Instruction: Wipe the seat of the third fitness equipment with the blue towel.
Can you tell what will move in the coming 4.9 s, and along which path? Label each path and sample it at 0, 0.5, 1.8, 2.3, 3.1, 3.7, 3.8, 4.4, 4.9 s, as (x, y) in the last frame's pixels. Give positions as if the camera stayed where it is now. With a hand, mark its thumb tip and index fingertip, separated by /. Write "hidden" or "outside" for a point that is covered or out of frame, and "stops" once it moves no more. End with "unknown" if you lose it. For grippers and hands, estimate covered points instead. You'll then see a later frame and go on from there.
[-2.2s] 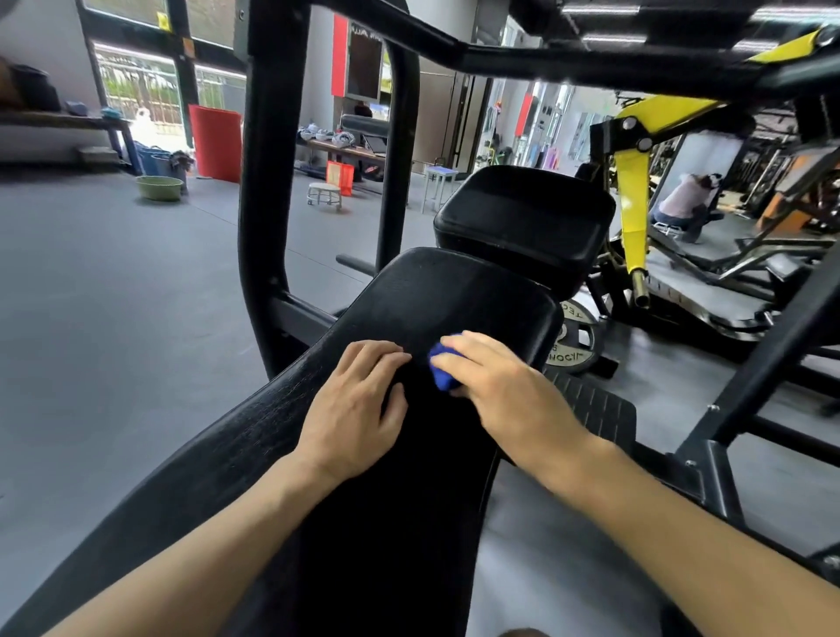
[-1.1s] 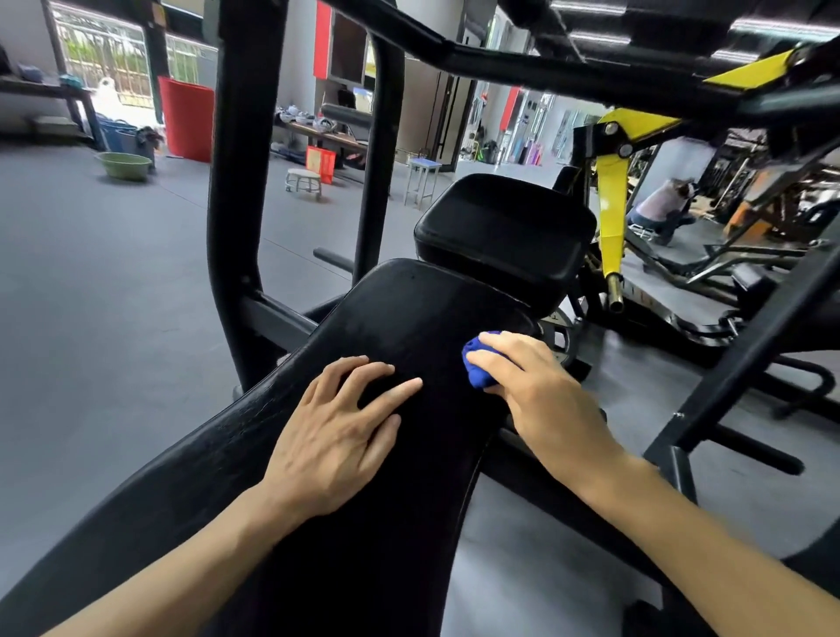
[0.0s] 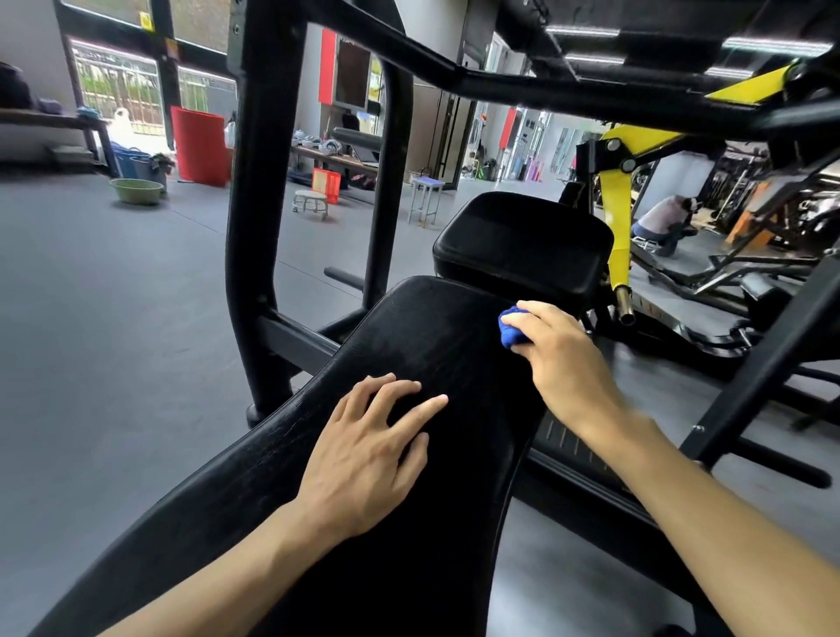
blue towel: (512, 327) (402, 344) (370, 307) (386, 286) (370, 364) (418, 349) (396, 324) (485, 303) (535, 416)
left hand: (420, 434)/(436, 394) (368, 404)/(369, 365) (341, 400)/(324, 377) (338, 405)/(323, 382) (341, 410)/(334, 382) (359, 411)/(365, 375) (367, 402)/(363, 377) (417, 383)/(414, 349) (500, 439)/(494, 387)
right hand: (525, 352)/(510, 325) (412, 365)/(399, 347) (380, 313)/(365, 301) (389, 291)/(383, 292) (393, 384)/(363, 361) (437, 365)/(411, 342) (417, 331)/(388, 317) (496, 326)/(482, 303) (544, 439)/(524, 409)

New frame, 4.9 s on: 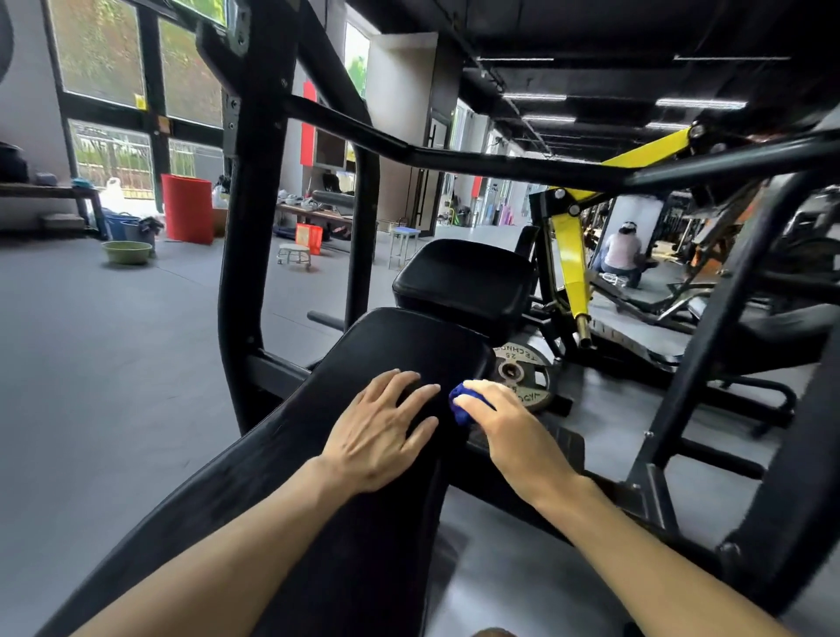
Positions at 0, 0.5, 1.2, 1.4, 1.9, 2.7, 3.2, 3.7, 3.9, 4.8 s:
blue towel: (465, 403) (502, 327) (475, 289) (480, 281) (468, 271) (430, 291) (431, 287) (414, 285) (448, 251) (412, 273)
left hand: (434, 418)/(433, 383) (475, 335)/(474, 308) (473, 317)/(471, 286) (473, 318)/(470, 289) (440, 306)/(437, 281) (435, 309)/(424, 287) (433, 307)/(414, 286) (420, 312)/(408, 291) stops
right hand: (472, 420)/(456, 399) (520, 343)/(499, 319) (487, 299)/(474, 288) (495, 287)/(478, 279) (481, 281)/(468, 274) (439, 302)/(425, 292) (442, 300)/(427, 288) (423, 299)/(412, 290) (453, 260)/(445, 256) (421, 282)/(408, 274)

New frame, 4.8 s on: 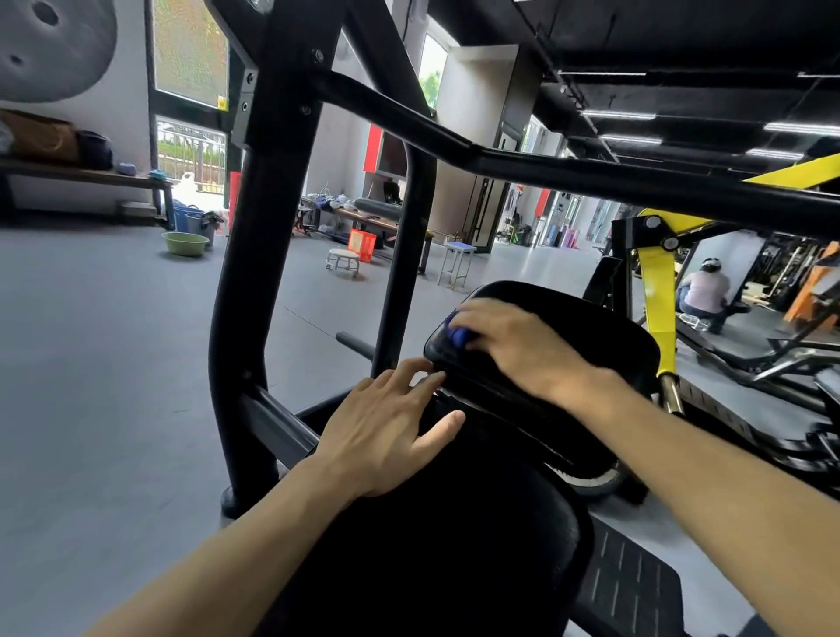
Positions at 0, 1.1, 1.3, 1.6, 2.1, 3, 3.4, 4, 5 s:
blue towel: (458, 331) (469, 382) (448, 372) (480, 390) (513, 390) (592, 388) (576, 382) (503, 348) (577, 378)
left hand: (459, 410)/(445, 368) (456, 411)/(443, 360) (454, 411)/(434, 343) (460, 417)/(458, 356) (464, 414)/(456, 359) (533, 402)/(529, 352) (506, 388)/(495, 346) (496, 391)/(465, 345) (560, 395)/(553, 365)
right hand: (472, 347)/(453, 332) (480, 393)/(457, 380) (453, 386)/(436, 372) (498, 401)/(469, 388) (523, 410)/(509, 383) (586, 410)/(579, 376) (589, 415)/(573, 381) (525, 366)/(499, 343) (598, 404)/(573, 368)

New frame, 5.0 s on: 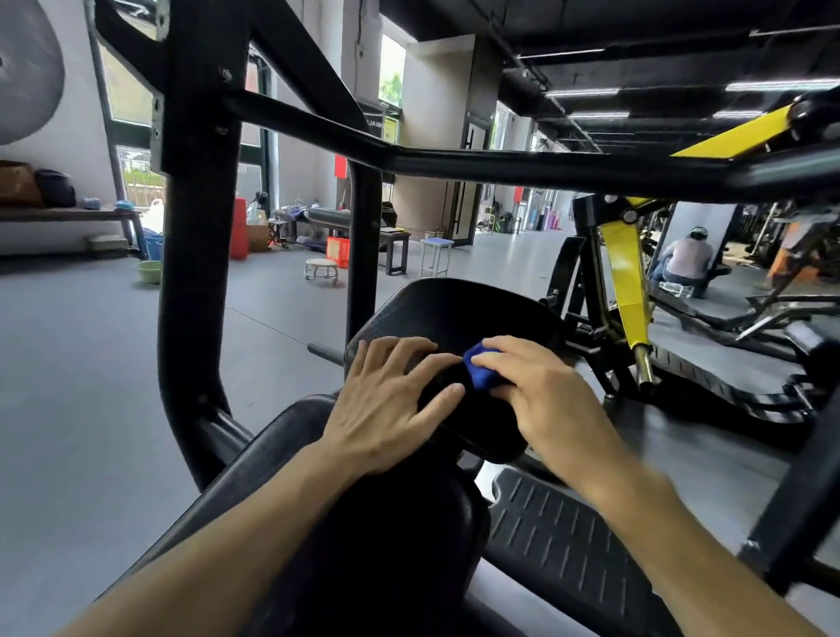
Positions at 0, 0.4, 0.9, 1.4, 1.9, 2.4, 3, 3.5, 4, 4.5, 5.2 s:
blue towel: (480, 366) (477, 348) (478, 321) (471, 307) (455, 302) (426, 298) (367, 326) (515, 392) (560, 392) (574, 349) (574, 348)
left hand: (457, 386)/(457, 356) (452, 393)/(453, 350) (451, 390)/(458, 348) (450, 387)/(458, 347) (446, 372)/(450, 345) (403, 378)/(418, 343) (354, 380)/(357, 368) (441, 392)/(450, 355) (534, 373)/(545, 329) (545, 393)/(557, 338) (540, 392)/(552, 339)
right hand: (503, 390)/(475, 358) (499, 367)/(472, 342) (490, 337)/(472, 317) (483, 320)/(463, 303) (468, 310)/(450, 284) (440, 305)/(419, 284) (371, 328)/(358, 330) (519, 430)/(519, 381) (554, 405)/(575, 373) (571, 362)/(578, 332) (570, 373)/(583, 340)

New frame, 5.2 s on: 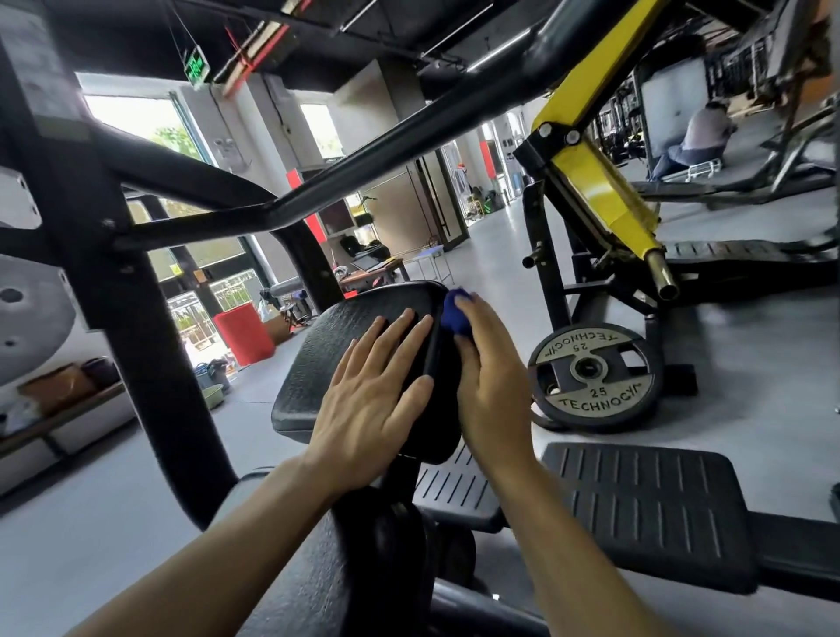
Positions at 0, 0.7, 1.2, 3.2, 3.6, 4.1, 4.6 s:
blue towel: (454, 311) (445, 374) (400, 510) outside outside hidden hidden
left hand: (424, 375)/(427, 314) (422, 372)/(423, 314) (369, 506)/(382, 434) unknown
right hand: (462, 338)/(460, 299) (451, 391)/(452, 364) (402, 508)/(382, 501) outside unknown

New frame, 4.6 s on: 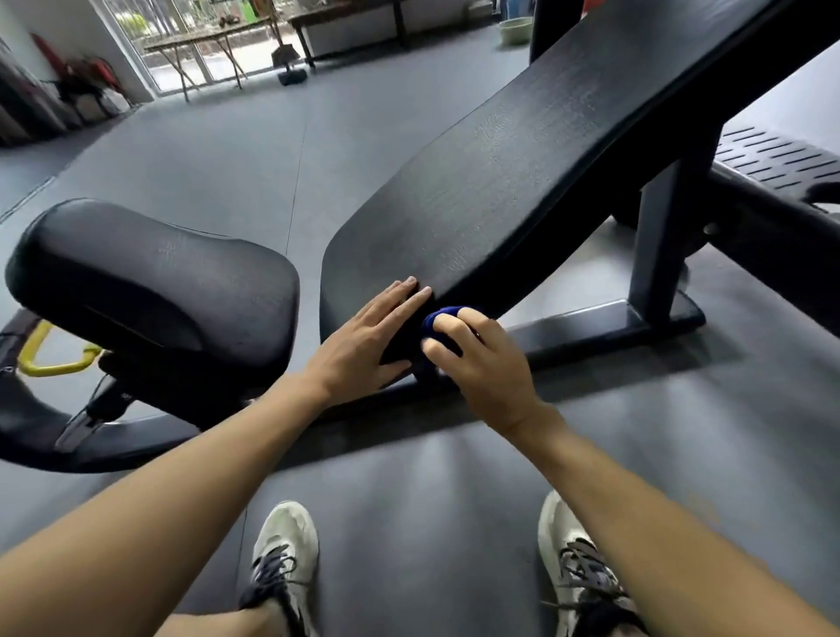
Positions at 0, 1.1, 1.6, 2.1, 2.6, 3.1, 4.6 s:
blue towel: (442, 324) (352, 371) (323, 379) (252, 384) (70, 312) outside (94, 316)
left hand: (410, 362)/(420, 287) (258, 405)/(270, 349) (219, 396)/(250, 350) (144, 421)/(156, 348) (18, 356)/(53, 304) outside (42, 321)/(97, 276)
right hand: (443, 338)/(433, 337) (365, 369)/(357, 375) (328, 387)/(333, 387) (260, 403)/(255, 399) (68, 335)/(68, 311) outside (102, 329)/(106, 301)

